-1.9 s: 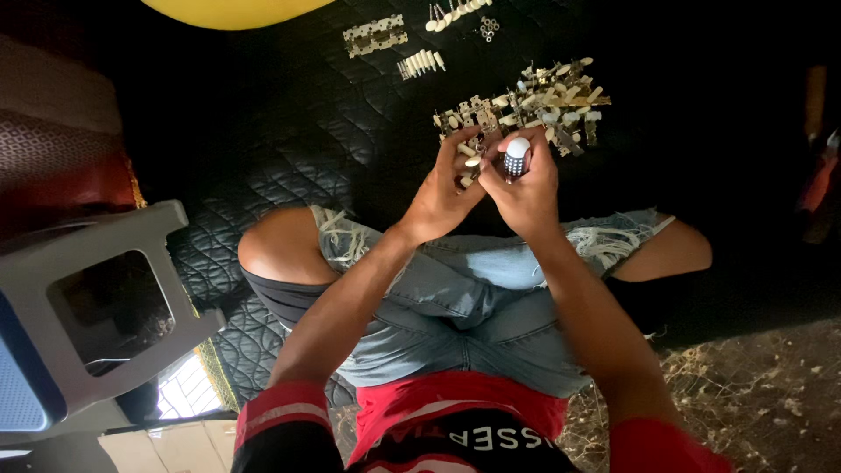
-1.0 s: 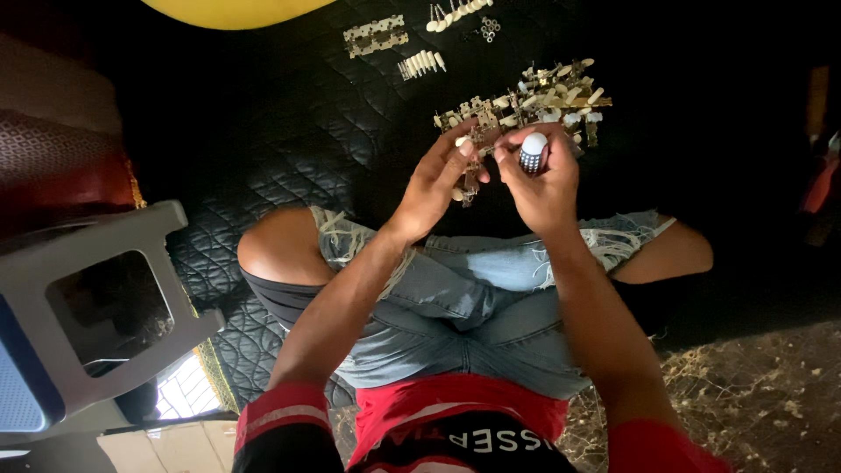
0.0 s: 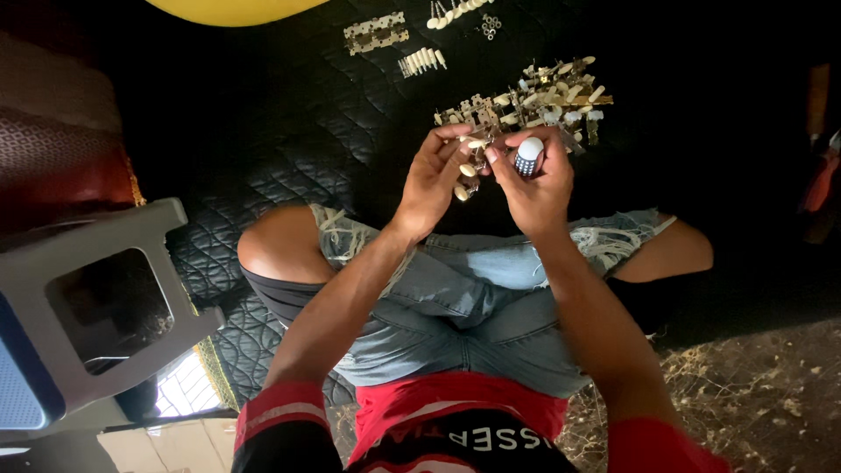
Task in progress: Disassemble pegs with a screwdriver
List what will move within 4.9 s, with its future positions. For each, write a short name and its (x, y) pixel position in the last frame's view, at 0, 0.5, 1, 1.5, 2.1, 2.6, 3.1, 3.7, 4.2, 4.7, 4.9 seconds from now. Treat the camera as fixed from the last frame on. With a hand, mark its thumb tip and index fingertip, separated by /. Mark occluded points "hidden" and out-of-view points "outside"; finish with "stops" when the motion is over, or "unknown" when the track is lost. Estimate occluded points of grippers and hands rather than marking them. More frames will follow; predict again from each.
flag-patterned screwdriver: (527, 158) (530, 156) (536, 151) (556, 136) (538, 147) (523, 154) (523, 154) (513, 165) (512, 165) (509, 156) (511, 158)
metal guitar tuner plate with pegs: (476, 164) (476, 165) (471, 164) (453, 152) (459, 144) (452, 143) (453, 144) (446, 142) stops
tuning key with cream knob: (477, 143) (479, 150) (475, 138) (450, 123) (452, 131) (445, 135) (444, 135) (436, 130) stops
left hand: (465, 148)/(470, 123) (468, 150)/(470, 134) (461, 144)/(466, 129) (425, 126)/(447, 105) (468, 155)/(444, 105) (456, 149)/(441, 106) (455, 149)/(442, 109) (448, 144)/(436, 107) stops
right hand: (492, 152)/(511, 143) (493, 151)/(514, 144) (507, 142)/(516, 134) (581, 134)/(592, 101) (557, 153)/(574, 124) (536, 165)/(554, 139) (538, 166)/(555, 140) (517, 175)/(535, 153) (512, 179)/(533, 154) (525, 171)/(536, 141) (516, 174)/(549, 133)

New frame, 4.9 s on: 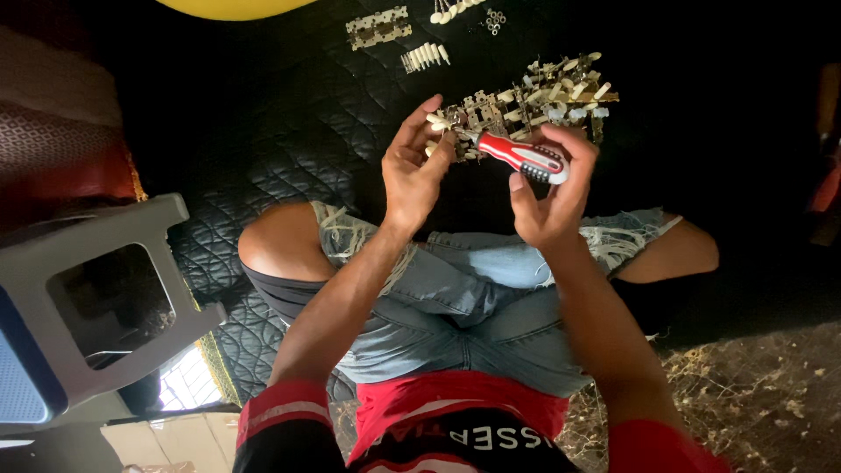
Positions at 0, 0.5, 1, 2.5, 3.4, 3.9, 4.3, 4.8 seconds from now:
flag-patterned screwdriver: (515, 155) (518, 150) (514, 151) (530, 161) stops
metal guitar tuner plate with pegs: (448, 135) (448, 135) (448, 137) (478, 165) (483, 165) stops
tuning key with cream knob: (438, 125) (440, 126) (433, 120) (485, 161) (492, 164) stops
left hand: (450, 141)/(434, 101) (450, 140)/(436, 101) (447, 135)/(435, 98) (484, 167)/(475, 119) (491, 169)/(479, 118) (495, 170)/(477, 118) (502, 174)/(483, 117) (507, 175)/(485, 115)
right hand: (520, 172)/(554, 130) (530, 155)/(551, 120) (515, 161)/(548, 122) (497, 156)/(517, 147) stops

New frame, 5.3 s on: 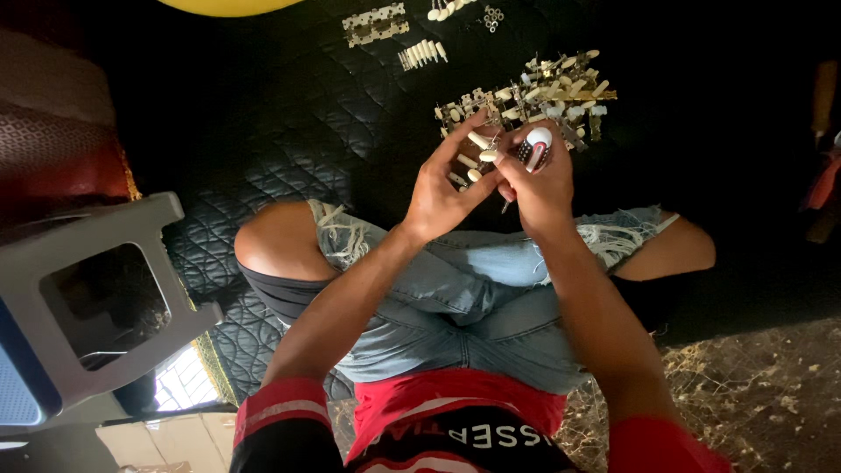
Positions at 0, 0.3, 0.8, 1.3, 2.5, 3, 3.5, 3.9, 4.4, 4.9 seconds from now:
flag-patterned screwdriver: (531, 154) (531, 153) (535, 153) (536, 152) (530, 153) (540, 133) (504, 14) (494, 11) (466, 35) (447, 92)
metal guitar tuner plate with pegs: (484, 159) (483, 158) (484, 158) (486, 159) (480, 157) (451, 132) (328, 94) (315, 83) (352, 83) (394, 100)
tuning key with cream knob: (489, 155) (489, 154) (488, 153) (491, 155) (479, 148) (448, 125) (301, 69) (285, 56) (333, 55) (390, 85)
white string roller: (478, 139) (479, 140) (480, 140) (482, 142) (475, 139) (439, 120) hidden hidden hidden (375, 76)
left hand: (506, 176)/(483, 112) (504, 176)/(484, 113) (501, 176)/(480, 112) (502, 174)/(484, 117) (484, 162)/(480, 123) (459, 136)/(447, 100) (309, 81)/(299, 53) (291, 69)/(283, 41) (338, 73)/(333, 37) (391, 98)/(370, 48)
right hand: (497, 152)/(517, 140) (499, 153)/(519, 140) (501, 153)/(521, 140) (502, 150)/(521, 136) (499, 157)/(517, 139) (508, 132)/(531, 115) (480, 30)/(486, 18) (474, 30)/(476, 18) (432, 41)/(444, 35) (402, 86)/(419, 79)

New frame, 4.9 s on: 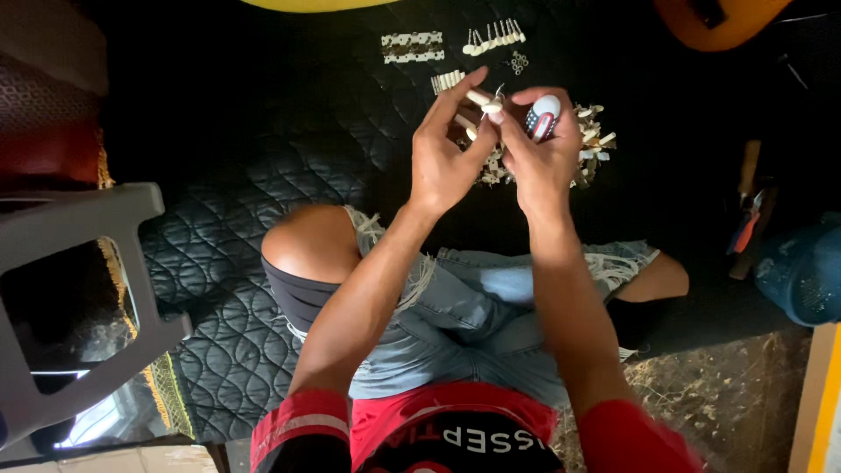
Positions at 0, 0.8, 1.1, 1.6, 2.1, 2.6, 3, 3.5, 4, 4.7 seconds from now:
flag-patterned screwdriver: (541, 122) (573, 67) (552, 60) (562, 71) (535, 126) (538, 134) (540, 119) (499, 71) (502, 67) (550, 244)
metal guitar tuner plate with pegs: (489, 122) (457, 102) (458, 98) (483, 111) (501, 141) (498, 158) (467, 150) (393, 88) (396, 84) (423, 105)
tuning key with cream knob: (491, 108) (454, 84) (453, 81) (480, 93) (500, 115) (505, 131) (451, 128) (359, 64) (362, 61) (399, 78)
white string roller: (478, 97) (441, 81) (442, 78) (472, 89) (484, 97) (496, 105) (505, 111) (475, 93) (476, 88) (478, 82)
left hand: (488, 120)/(481, 72) (460, 100)/(436, 58) (458, 100)/(436, 58) (480, 106)/(473, 63) (504, 129)/(512, 83) (509, 157)/(534, 105) (472, 167)/(505, 148) (377, 74)/(375, 33) (380, 72)/(380, 35) (404, 95)/(419, 64)
right hand: (497, 110)/(516, 107) (549, 62)/(561, 53) (534, 69)/(539, 56) (520, 72)/(536, 63) (509, 107)/(511, 106) (518, 129)/(514, 105) (518, 100)/(521, 90) (480, 87)/(488, 70) (484, 81)/(492, 58) (531, 232)/(531, 222)

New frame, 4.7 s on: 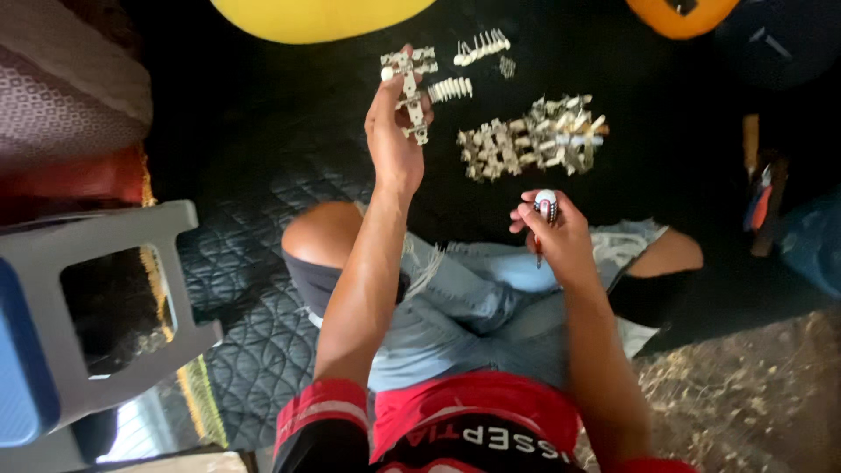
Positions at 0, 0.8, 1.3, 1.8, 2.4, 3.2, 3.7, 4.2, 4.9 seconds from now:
flag-patterned screwdriver: (544, 215) (549, 309) (600, 216) (575, 111) (594, 106) (585, 128) (581, 127) (589, 122) (581, 129)
metal guitar tuner plate with pegs: (411, 95) (484, 193) (472, 172) (473, 141) (497, 93) (524, 111) (536, 114) (526, 126) (526, 136)
tuning key with cream knob: (388, 74) (478, 165) (465, 142) (464, 110) (477, 61) (500, 92) (514, 98) (505, 115) (522, 116)
left hand: (393, 86)/(405, 61) (475, 182)/(501, 157) (467, 155)/(492, 128) (464, 133)/(471, 108) (478, 89)/(489, 63) (496, 113)/(507, 83) (511, 120)/(519, 87) (503, 130)/(510, 101) (512, 131)/(516, 116)
right hand: (525, 206)/(525, 199) (522, 311)/(516, 288) (572, 218)/(570, 191) (554, 113)/(554, 88) (578, 104)/(581, 81) (554, 118)/(559, 102) (549, 119)/(556, 106) (558, 111)/(569, 90) (551, 116)/(553, 95)

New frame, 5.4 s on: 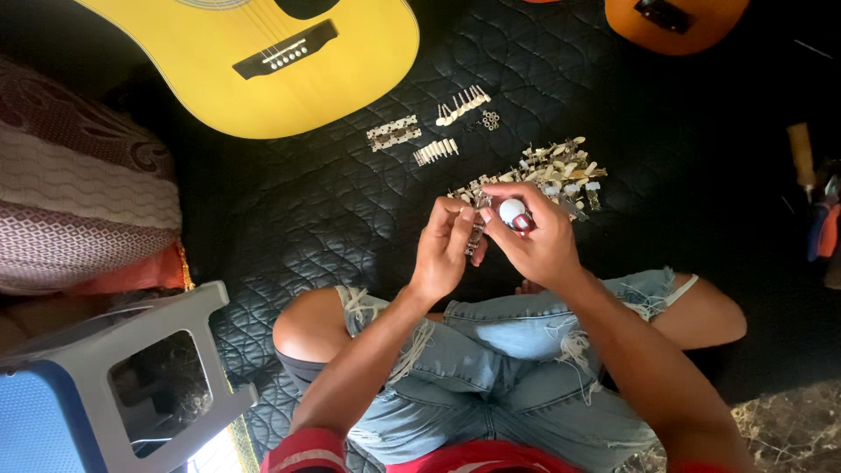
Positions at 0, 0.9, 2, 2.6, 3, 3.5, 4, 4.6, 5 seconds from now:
flag-patterned screwdriver: (516, 217) (529, 185) (464, 106) (466, 122) (463, 112) (479, 108) (462, 116) (458, 109) (489, 165)
metal guitar tuner plate with pegs: (476, 225) (465, 217) (381, 166) (371, 164) (370, 161) (372, 157) (376, 155) (374, 156) (397, 166)
tuning key with cream knob: (478, 193) (499, 174) hidden hidden hidden hidden hidden hidden (448, 108)
left hand: (466, 214)/(473, 213) (476, 218)/(473, 209) (380, 165)/(390, 166) (369, 168)/(378, 161) (366, 158)/(375, 151) (363, 157)/(374, 148) (366, 161)/(376, 151) (361, 156)/(373, 144) (380, 165)/(400, 147)
right hand: (486, 209)/(485, 187) (495, 189)/(497, 166) (459, 116)/(456, 104) (463, 132)/(470, 119) (460, 122)/(467, 107) (463, 116)/(477, 105) (456, 129)/(467, 114) (444, 122)/(461, 106) (461, 175)/(475, 165)

